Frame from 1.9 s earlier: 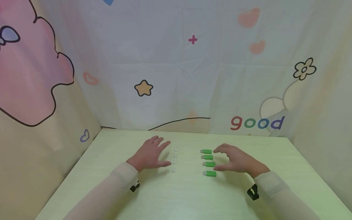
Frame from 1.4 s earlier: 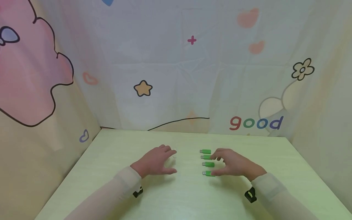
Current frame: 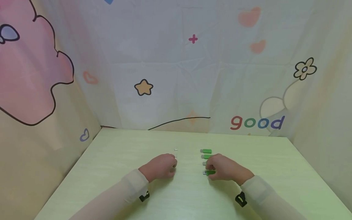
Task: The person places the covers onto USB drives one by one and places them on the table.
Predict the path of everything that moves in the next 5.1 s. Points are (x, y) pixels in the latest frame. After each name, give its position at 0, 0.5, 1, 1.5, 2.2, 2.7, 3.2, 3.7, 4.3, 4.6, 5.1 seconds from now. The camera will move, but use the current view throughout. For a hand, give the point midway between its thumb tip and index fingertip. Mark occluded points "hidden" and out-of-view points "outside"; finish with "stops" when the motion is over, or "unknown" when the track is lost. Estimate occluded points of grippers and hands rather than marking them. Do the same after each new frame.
green USB drive: (210, 172) (209, 172) (209, 174) (208, 174) (208, 173) (207, 169) (203, 168) (199, 169) stops
clear USB cap: (174, 169) (174, 169) (174, 170) (173, 171) (173, 169) (176, 168) (180, 168) (185, 169) (188, 168) stops
left hand: (174, 167) (173, 167) (173, 167) (171, 167) (172, 166) (175, 166) (180, 167) (185, 168) (187, 168) stops
right hand: (207, 172) (207, 172) (207, 173) (207, 174) (208, 172) (206, 169) (202, 168) (199, 168) stops

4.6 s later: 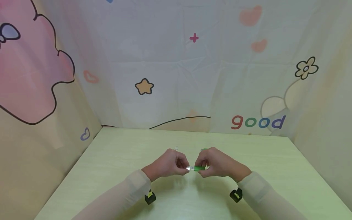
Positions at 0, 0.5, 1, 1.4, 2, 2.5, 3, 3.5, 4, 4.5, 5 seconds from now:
green USB drive: (199, 168) (198, 168) (197, 168) (197, 168) (196, 168) (196, 168) (196, 168) (196, 169) (194, 169) stops

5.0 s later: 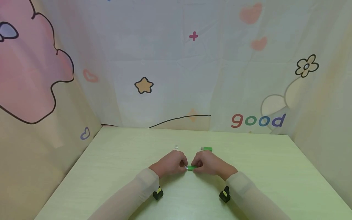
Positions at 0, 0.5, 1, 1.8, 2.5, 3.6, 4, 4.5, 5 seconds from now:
left hand: (187, 164) (187, 164) (186, 160) (177, 156) (174, 157) stops
right hand: (193, 166) (193, 166) (195, 163) (207, 159) stops

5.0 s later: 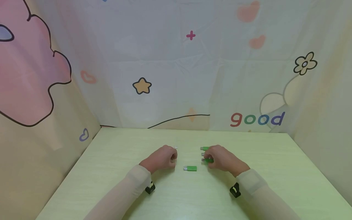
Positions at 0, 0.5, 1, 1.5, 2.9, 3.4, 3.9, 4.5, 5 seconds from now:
green USB drive: (208, 160) (207, 158) (206, 161) (204, 164) (198, 167) (198, 167) (198, 167) (196, 166) (195, 167)
clear USB cap: (175, 161) (176, 161) (179, 162) (182, 163) (188, 166) stops
left hand: (174, 158) (176, 159) (180, 160) (183, 161) (189, 165) stops
right hand: (205, 161) (204, 159) (204, 160) (202, 163) (197, 166) (197, 166) (197, 167) (195, 166) (194, 166)

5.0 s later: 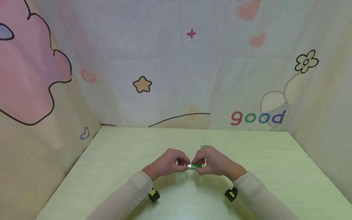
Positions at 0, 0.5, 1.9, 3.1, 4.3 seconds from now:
green USB drive: (195, 166) (195, 165) (191, 157) (191, 160) (190, 160)
clear USB cap: (189, 166) (189, 165) (186, 157) (186, 160) (185, 160)
left hand: (190, 164) (189, 163) (187, 155) (186, 157) (182, 149)
right hand: (194, 165) (193, 164) (195, 156) (194, 158) (200, 149)

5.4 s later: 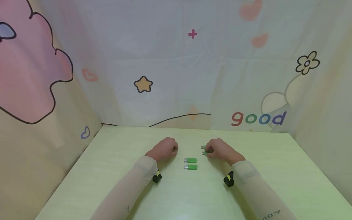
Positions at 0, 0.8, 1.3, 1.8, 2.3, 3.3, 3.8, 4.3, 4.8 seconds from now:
green USB drive: (208, 152) (208, 153) (207, 154) (208, 154) (208, 154) (207, 156) (205, 160) (204, 164) (203, 168)
clear USB cap: (175, 152) (175, 153) (176, 153) (176, 153) (175, 153) (178, 156) (181, 160) (184, 165) (188, 169)
left hand: (178, 150) (176, 150) (176, 151) (174, 150) (175, 150) (180, 154) (183, 158) (185, 162) (189, 167)
right hand: (205, 152) (206, 152) (205, 153) (205, 153) (206, 153) (205, 156) (204, 160) (203, 164) (202, 168)

